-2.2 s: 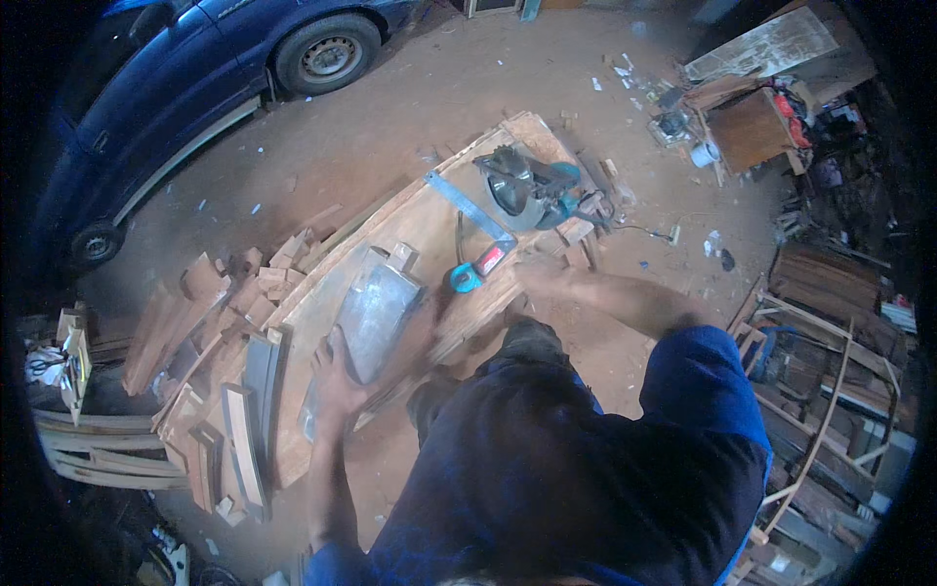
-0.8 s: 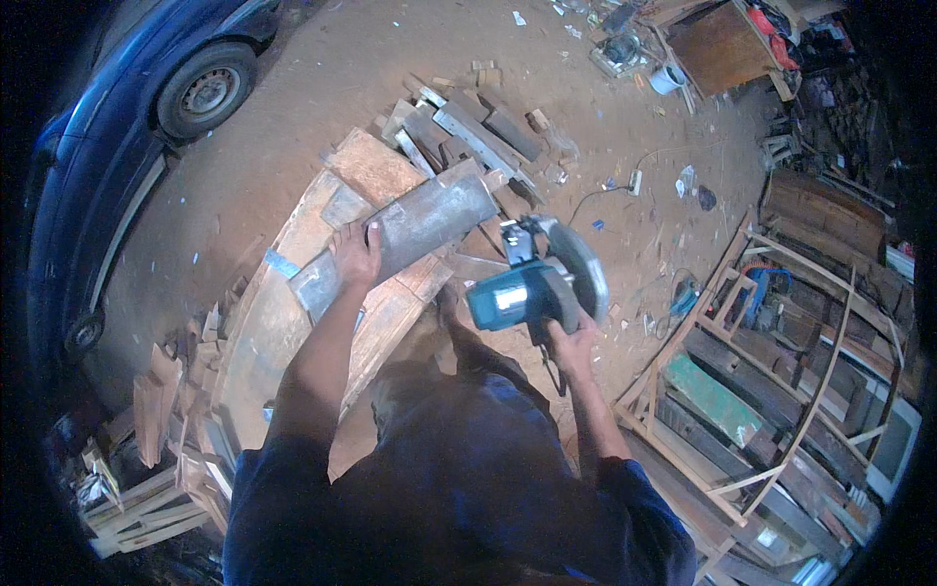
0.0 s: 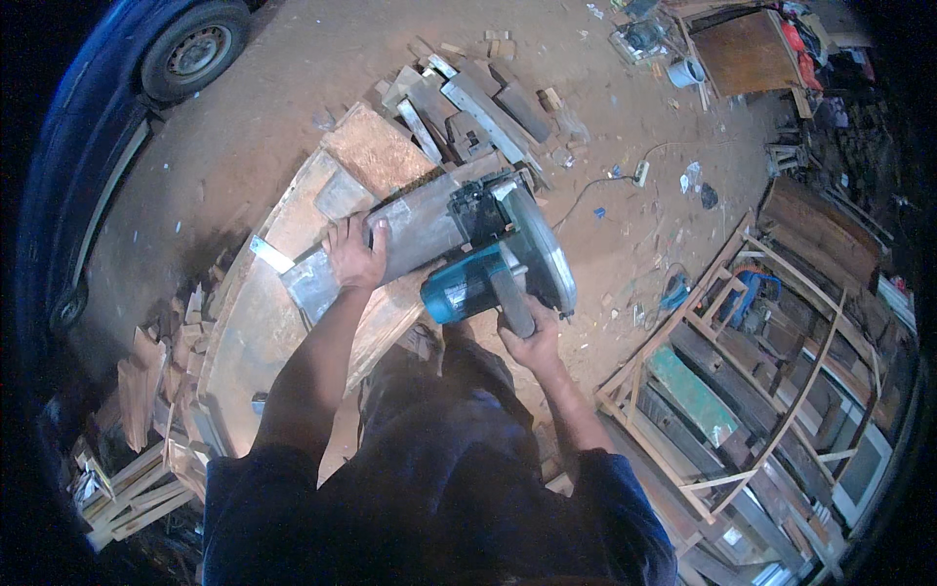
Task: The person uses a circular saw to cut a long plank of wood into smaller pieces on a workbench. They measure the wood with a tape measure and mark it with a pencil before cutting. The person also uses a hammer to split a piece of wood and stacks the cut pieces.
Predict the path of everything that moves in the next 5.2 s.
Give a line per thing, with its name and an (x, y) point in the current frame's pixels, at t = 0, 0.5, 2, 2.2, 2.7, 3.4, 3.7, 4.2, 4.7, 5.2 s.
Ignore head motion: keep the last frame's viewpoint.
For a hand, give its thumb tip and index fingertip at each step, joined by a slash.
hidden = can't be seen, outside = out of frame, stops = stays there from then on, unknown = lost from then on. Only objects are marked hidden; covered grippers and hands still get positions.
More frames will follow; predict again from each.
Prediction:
teal circular saw: (501, 264) (482, 264) (462, 220) (448, 210) (421, 192) (593, 310) (591, 320) (596, 320) (600, 334) (563, 314)
wide grey plank with a red face: (392, 243) (381, 242) (381, 242) (376, 244) (376, 240) (400, 227) (396, 218) (278, 255) (373, 190) (378, 189)
left hand: (381, 225)/(363, 213) (384, 222)/(365, 210) (390, 221)/(371, 210) (387, 219)/(368, 208) (388, 217)/(369, 214) (444, 247)/(406, 175) (403, 283)/(338, 207) (208, 311)/(182, 255) (271, 258)/(264, 240) (387, 228)/(374, 158)
right hand: (501, 327)/(509, 296) (502, 308)/(507, 288) (500, 265)/(505, 247) (498, 249)/(504, 229) (473, 211)/(475, 184) (589, 343)/(599, 322) (587, 345)/(596, 330) (599, 330)/(602, 310) (606, 351)/(610, 330) (558, 342)/(559, 322)

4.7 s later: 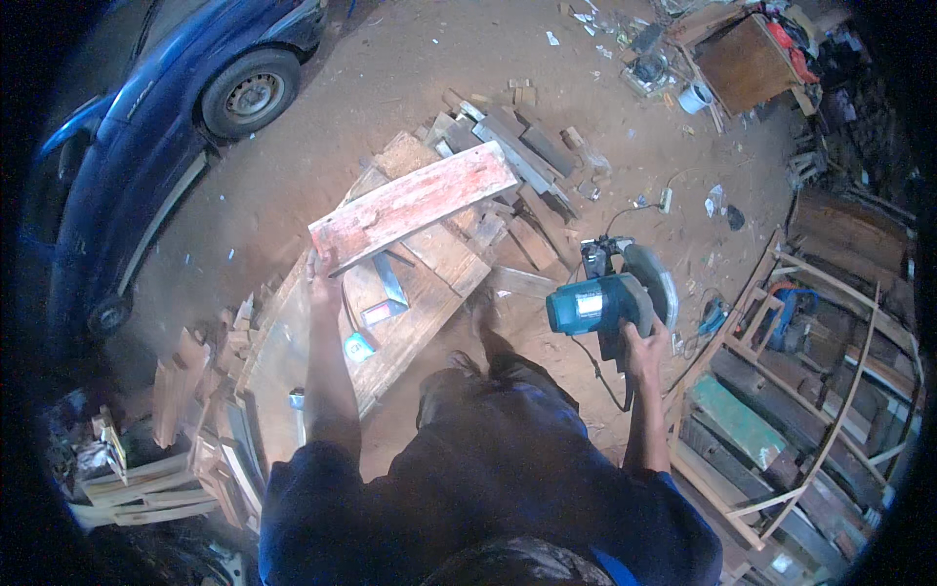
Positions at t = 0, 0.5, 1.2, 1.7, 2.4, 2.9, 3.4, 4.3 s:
teal circular saw: (612, 297) (572, 287) (508, 241) (493, 229) (477, 215) (470, 205) (469, 193) (514, 208)
wide grey plank with a red face: (414, 205) (418, 201) (422, 215) (409, 227) (398, 232) (397, 234) (393, 238) (403, 232)
left hand: (325, 256)/(319, 246) (426, 234)/(414, 175) (416, 215)/(388, 203) (423, 215)/(395, 202) (425, 215)/(399, 203) (424, 217)/(400, 200) (428, 243)/(403, 206) (430, 250)/(407, 194)
right hand: (625, 325)/(629, 307) (579, 318)/(579, 303) (504, 297)/(517, 270) (501, 281)/(507, 261) (486, 261)/(495, 239) (484, 247)/(491, 226) (498, 230)/(510, 211) (538, 248)/(540, 230)

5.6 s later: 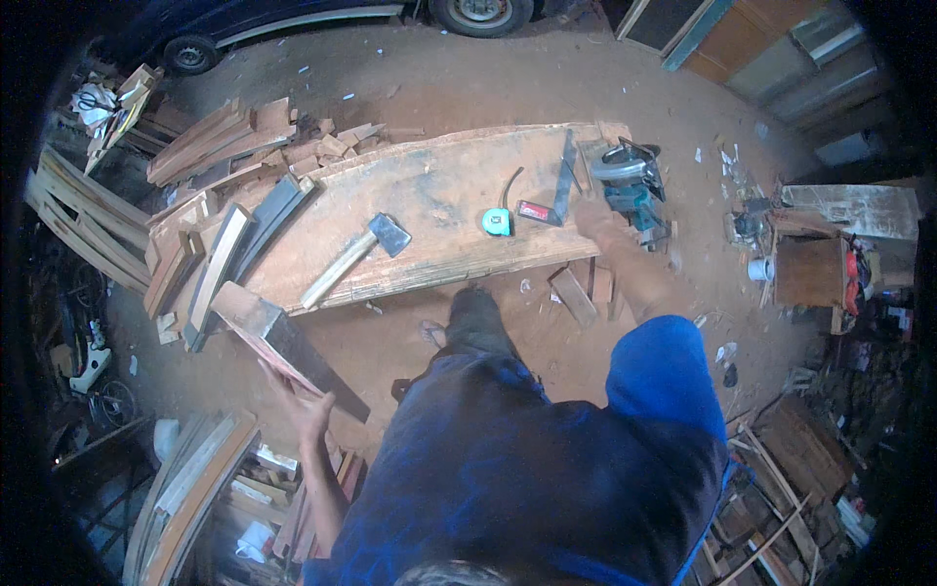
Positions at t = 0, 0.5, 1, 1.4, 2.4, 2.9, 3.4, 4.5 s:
wide grey plank with a red face: (286, 349) (266, 378) (258, 395) (251, 385) (211, 302) (213, 272) (184, 264) (163, 249)
short pale and dark blue wood pieces: (227, 256) (227, 256) (227, 256) (227, 256) (227, 256) (227, 256) (227, 256) (263, 258)
metal try square with red handle: (562, 188) (568, 174) (560, 166) (517, 131) (309, 218) stops
dark pencil: (584, 168) (584, 168) hidden hidden hidden hidden (177, 216) (211, 228)
left hand: (332, 387)/(265, 355) (307, 392)/(251, 379) (298, 394)/(253, 399) (281, 389)/(242, 393) (213, 339)/(171, 326) (166, 299)/(182, 273) (150, 290)/(161, 277) (212, 268)/(211, 265)
right hand: (583, 212)/(583, 198) (564, 195)/(576, 188) (561, 195)/(579, 196) (542, 149)/(550, 154) (443, 208)/(454, 207) (229, 258)/(251, 248) (179, 235)/(191, 230) (215, 241)/(224, 230)

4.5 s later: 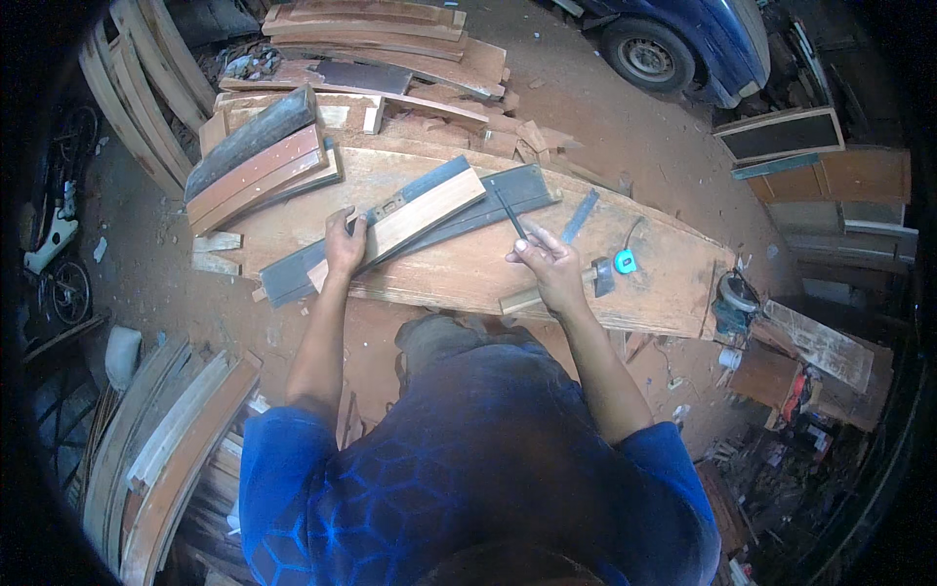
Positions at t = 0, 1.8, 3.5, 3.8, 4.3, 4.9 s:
long dark grey plank: (432, 231) (432, 231) (411, 250) (451, 263) (473, 182) (533, 351)
short pale and dark blue wood pieces: (407, 220) (350, 224) stops
left hand: (363, 217)/(353, 208) (365, 351)/(357, 351) (286, 304)/(271, 297) (415, 271)/(401, 241) (441, 221)/(437, 206) (488, 321)/(510, 305)
right hand: (524, 243)/(522, 226) (844, 450)/(874, 439) (539, 165)/(539, 184) (608, 193)/(600, 194) (590, 267)/(648, 233) (631, 400)/(657, 379)

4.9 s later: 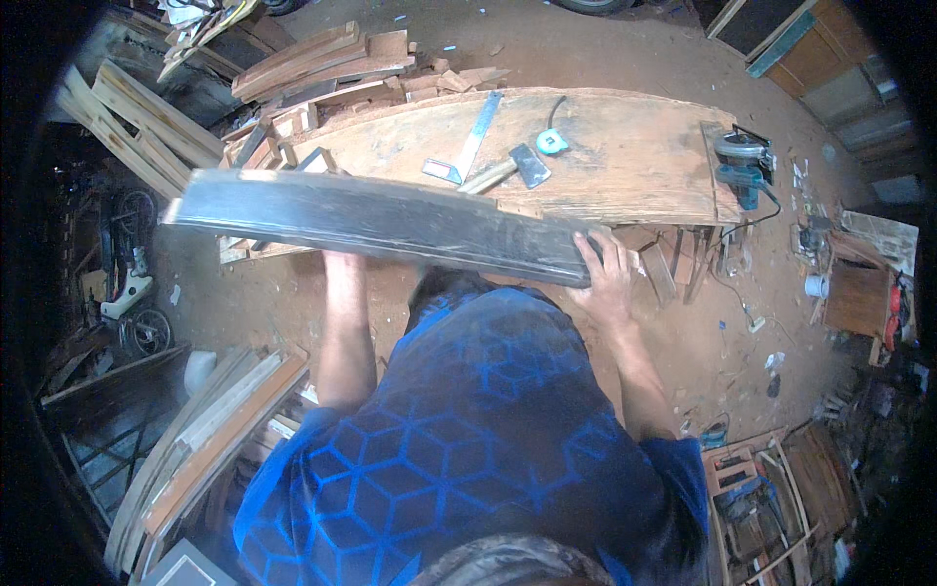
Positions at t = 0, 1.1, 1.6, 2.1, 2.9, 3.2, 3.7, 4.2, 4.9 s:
long dark grey plank: (388, 223) (515, 209) stops
turquoise and pink tape measure: (552, 142) (552, 142) (554, 127) (559, 177) (621, 183) (685, 182) stops
left hand: (315, 194)/(333, 178) (453, 234)/(469, 237) (493, 191)/(501, 199) (533, 178)/(535, 185) (369, 200)/(363, 204) (379, 201)/(363, 200) (393, 206)/(371, 199) stops
right hand: (569, 281)/(576, 234) (577, 158)/(572, 139) (543, 133)/(544, 131) (553, 183)/(556, 170) (626, 190)/(625, 174) (679, 203)/(679, 185) (675, 198)/(675, 179) stops

